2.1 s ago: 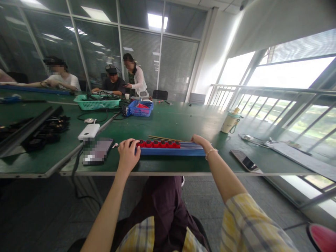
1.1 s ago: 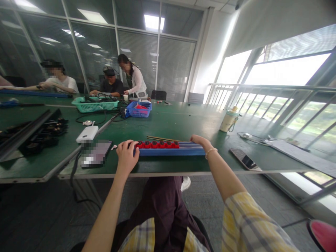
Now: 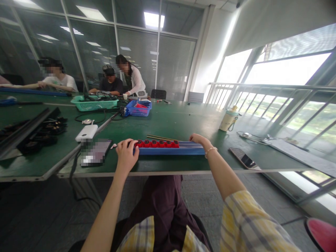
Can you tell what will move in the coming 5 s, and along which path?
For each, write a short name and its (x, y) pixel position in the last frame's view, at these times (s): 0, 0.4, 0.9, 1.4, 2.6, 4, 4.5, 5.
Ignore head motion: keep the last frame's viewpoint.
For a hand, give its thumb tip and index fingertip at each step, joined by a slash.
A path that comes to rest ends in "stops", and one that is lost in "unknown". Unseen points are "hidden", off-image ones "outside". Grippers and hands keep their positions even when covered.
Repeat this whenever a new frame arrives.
thin brass rod: hidden (170, 139) (172, 139) hidden (164, 138) (163, 143) stops

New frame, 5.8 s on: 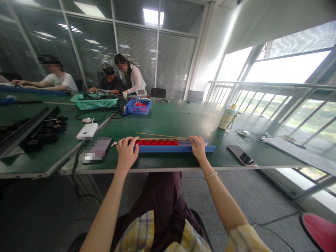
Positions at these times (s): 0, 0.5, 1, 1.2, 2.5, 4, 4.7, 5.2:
right hand: (191, 139)/(187, 140) (190, 139)/(186, 139) (193, 138)/(188, 137) (193, 138)/(189, 137) (192, 139)/(187, 138) (190, 138)/(187, 137) (199, 138)/(197, 141) (198, 137)/(195, 138)

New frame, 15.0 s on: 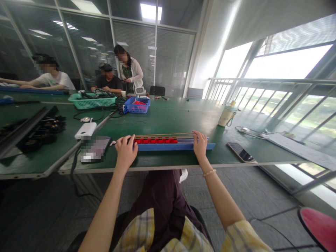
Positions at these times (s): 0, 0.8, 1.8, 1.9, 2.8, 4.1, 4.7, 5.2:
thin brass rod: (164, 134) (164, 134) (164, 134) (164, 134) (165, 134) (167, 133) (170, 130) (172, 133)
right hand: (196, 135)/(192, 132) (195, 135)/(192, 134) (196, 135)/(192, 133) (196, 135)/(192, 133) (197, 134)/(193, 134) (198, 134)/(195, 134) (198, 128)/(195, 129) (197, 135)/(192, 136)

